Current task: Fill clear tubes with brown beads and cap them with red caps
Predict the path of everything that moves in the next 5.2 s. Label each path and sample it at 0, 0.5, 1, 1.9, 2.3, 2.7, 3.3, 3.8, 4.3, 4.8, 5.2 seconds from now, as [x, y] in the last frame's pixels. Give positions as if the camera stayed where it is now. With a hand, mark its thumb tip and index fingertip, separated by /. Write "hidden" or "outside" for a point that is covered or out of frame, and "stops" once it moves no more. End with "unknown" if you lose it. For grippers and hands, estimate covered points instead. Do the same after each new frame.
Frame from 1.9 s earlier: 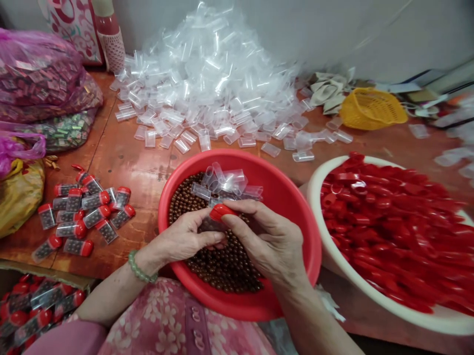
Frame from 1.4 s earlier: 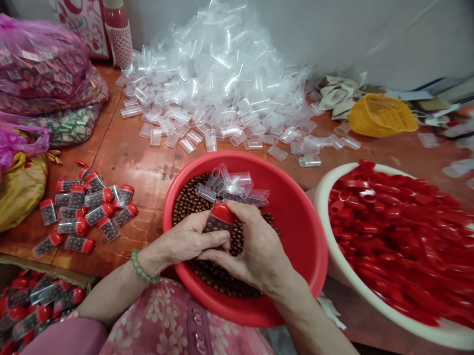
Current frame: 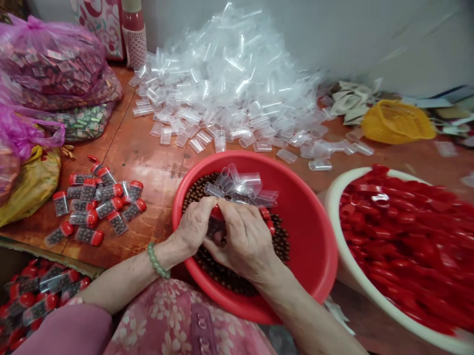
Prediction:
clear plastic tube: [216, 227] [146, 207] [88, 190] stops
red cap: [217, 212] [147, 195] [90, 180] stops
clear plastic tube: [234, 204] [234, 204] [232, 207] [229, 221] [244, 220] [253, 224] [240, 219] [237, 222] [233, 218] [239, 223] [239, 222]
red cap: [264, 214] [265, 209] [265, 210] [266, 211] [266, 211] [266, 211] [269, 225] [248, 240] [244, 233] [254, 212] [259, 217]
left hand: [213, 203]/[218, 214] [128, 175]/[123, 173] [212, 212]/[220, 209] [223, 234]/[229, 200] [236, 227]/[241, 217] [239, 233]/[240, 221] [241, 229]/[242, 217] [248, 235]/[237, 225] [244, 232]/[235, 222] [261, 241]/[244, 234] [258, 237]/[242, 234]
right hand: [202, 229]/[213, 197] [265, 212]/[267, 215] [234, 214]/[230, 210] [221, 236]/[213, 213] [259, 233]/[249, 216] [276, 223]/[271, 222] [282, 230]/[267, 224] [248, 247]/[258, 236] [232, 237]/[228, 208] [249, 216]/[247, 204] [250, 220]/[250, 209]

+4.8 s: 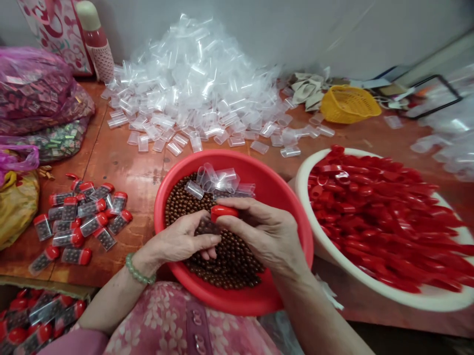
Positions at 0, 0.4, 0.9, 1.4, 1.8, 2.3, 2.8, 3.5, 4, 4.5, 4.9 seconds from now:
clear plastic tube: [208, 226] [210, 225] [207, 223] [210, 223] [205, 215] [212, 227] [209, 225] [208, 223] [209, 227] stops
red cap: [224, 212] [230, 215] [223, 212] [240, 215] [247, 210] [248, 212] [227, 208] [217, 206] [216, 208] [240, 221] [219, 208]
left hand: [233, 239]/[222, 233] [231, 236]/[220, 234] [225, 234]/[219, 230] [226, 236]/[223, 231] [222, 232]/[221, 222] [229, 236]/[228, 226] [228, 237]/[228, 224] [228, 232]/[221, 230] [229, 250]/[223, 233] [225, 253]/[230, 230] [223, 252]/[224, 234]
right hand: [221, 216]/[218, 205] [225, 220]/[222, 209] [222, 217]/[218, 206] [239, 222]/[234, 209] [241, 214]/[243, 199] [244, 218]/[247, 199] [224, 216]/[228, 199] [220, 209]/[221, 198] [219, 214]/[214, 203] [244, 226]/[234, 214] [222, 211]/[220, 197]

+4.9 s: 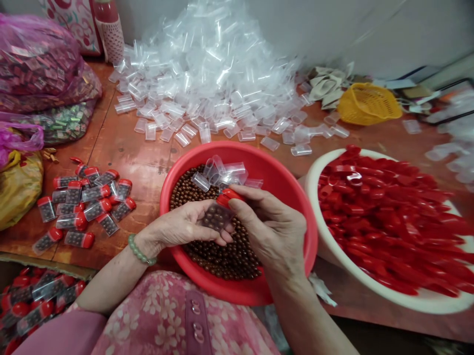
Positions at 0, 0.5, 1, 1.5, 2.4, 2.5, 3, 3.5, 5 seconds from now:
clear plastic tube: [216, 217] [213, 216] [213, 215] [214, 211] [219, 208] [216, 208] [215, 207] [221, 209] [206, 216]
red cap: [229, 197] [222, 194] [225, 193] hidden hidden hidden [272, 190] [252, 194] [212, 199]
left hand: [230, 241]/[232, 224] [215, 202]/[227, 218] [216, 204]/[229, 216] [214, 212]/[234, 208] [235, 220]/[240, 210] [238, 220]/[240, 213] [231, 217]/[237, 208] [239, 220]/[242, 215] [207, 176]/[220, 211]
right hand: [231, 201]/[231, 186] [222, 197]/[220, 188] [229, 196]/[229, 186] [214, 238]/[208, 237] [244, 210]/[237, 206] [234, 207]/[225, 200] [273, 185]/[256, 182] [237, 195]/[246, 180] [195, 218]/[205, 191]

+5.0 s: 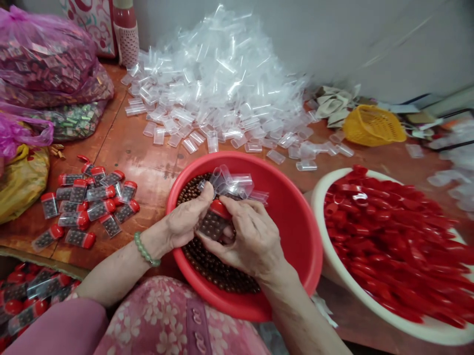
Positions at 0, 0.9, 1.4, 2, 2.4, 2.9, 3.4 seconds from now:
clear plastic tube: [213, 225] [123, 206] [80, 196] stops
red cap: [221, 208] [131, 193] [89, 187] stops
clear plastic tube: hidden [233, 198] [233, 198] [236, 207] [237, 214] [228, 236] [222, 238]
left hand: [219, 185]/[230, 221] [92, 177]/[95, 169] [195, 207]/[199, 201] [209, 218]/[202, 219] [209, 219]/[203, 218] [206, 231]/[201, 229] [214, 238]/[226, 225]
right hand: [203, 225]/[216, 200] [251, 213]/[250, 210] [248, 210]/[248, 213] [244, 228]/[236, 231] [227, 219]/[235, 217] [212, 237]/[226, 240] [205, 224]/[205, 234]

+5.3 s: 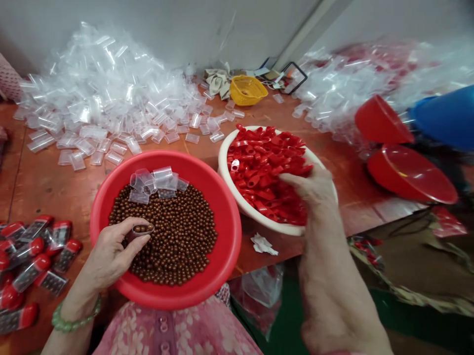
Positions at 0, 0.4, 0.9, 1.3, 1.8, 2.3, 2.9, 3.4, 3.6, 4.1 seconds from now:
clear plastic tube: [142, 230] [144, 229] [138, 234] [141, 237] [132, 238] [140, 234] [149, 238] [146, 238] stops
handful of red caps: hidden [249, 182] [185, 209] [137, 243] stops
red cap: hidden hidden hidden hidden [163, 239] [149, 221] [152, 228] [160, 218] [145, 221] [141, 227]
left hand: [147, 236]/[150, 228] [148, 235]/[152, 228] [146, 242]/[153, 233] [146, 245]/[152, 236] [142, 245]/[146, 235] [162, 240]/[148, 235] [155, 238]/[151, 240] [164, 242]/[150, 242] [165, 248]/[158, 240] [161, 246]/[161, 237]

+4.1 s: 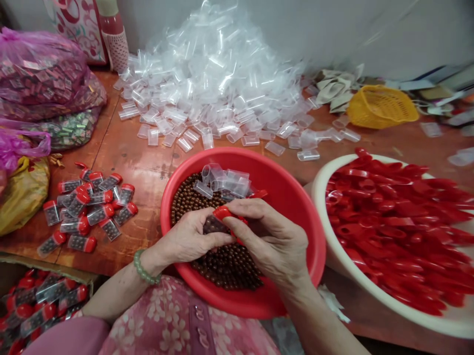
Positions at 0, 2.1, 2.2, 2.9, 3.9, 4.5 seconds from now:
red cap: [223, 213] [109, 204] [103, 205] hidden hidden hidden
clear plastic tube: [203, 189] [203, 189] [203, 189] hidden hidden [212, 212]
left hand: [237, 240]/[236, 231] [102, 203]/[113, 216] [93, 201]/[102, 214] [208, 193]/[208, 195] [191, 221]/[196, 221] [217, 225]/[221, 201]
right hand: [226, 220]/[227, 214] [221, 225]/[218, 206] [227, 222]/[223, 206] [237, 216]/[229, 216] [220, 233]/[210, 229] [207, 224]/[203, 213]

